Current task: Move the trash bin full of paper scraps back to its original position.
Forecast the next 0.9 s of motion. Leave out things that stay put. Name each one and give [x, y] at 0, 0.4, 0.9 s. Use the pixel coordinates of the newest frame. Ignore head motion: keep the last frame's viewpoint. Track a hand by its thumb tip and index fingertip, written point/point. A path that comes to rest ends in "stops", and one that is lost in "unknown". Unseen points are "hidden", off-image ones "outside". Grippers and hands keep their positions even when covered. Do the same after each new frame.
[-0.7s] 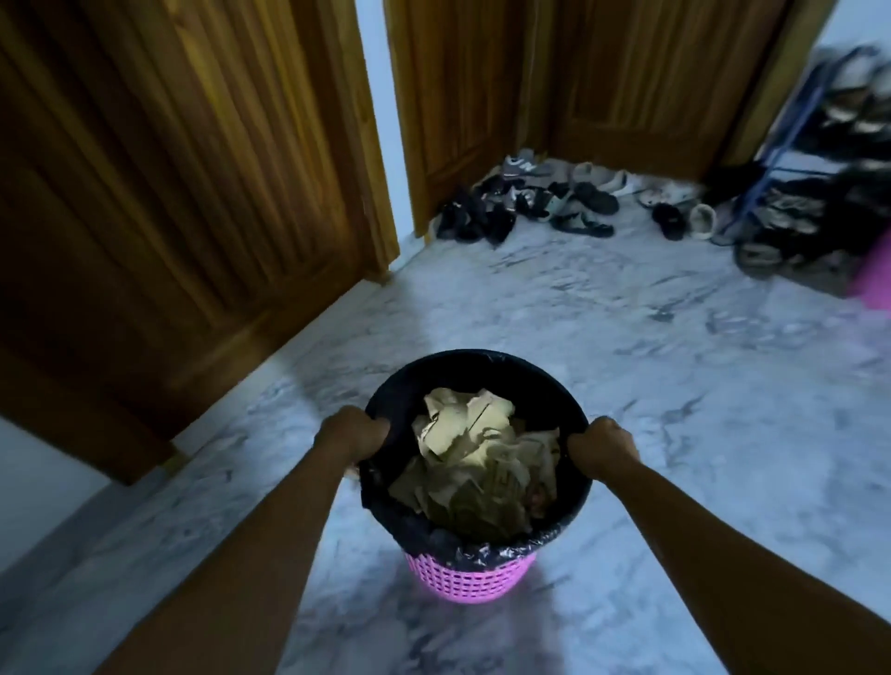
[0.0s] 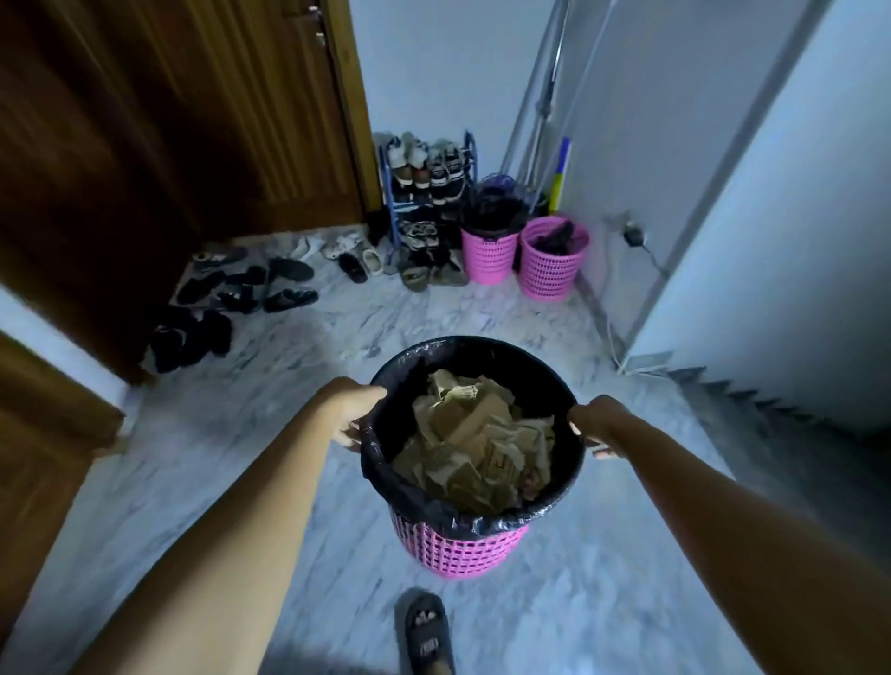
pink trash bin with black liner and paper scraps: [471, 454] [546, 339] [583, 280]
left hand: [385, 396]/[373, 409] [497, 286]/[481, 295] [554, 247]/[537, 256]
right hand: [580, 423]/[576, 430] [637, 331]/[632, 342] [634, 289]/[636, 299]

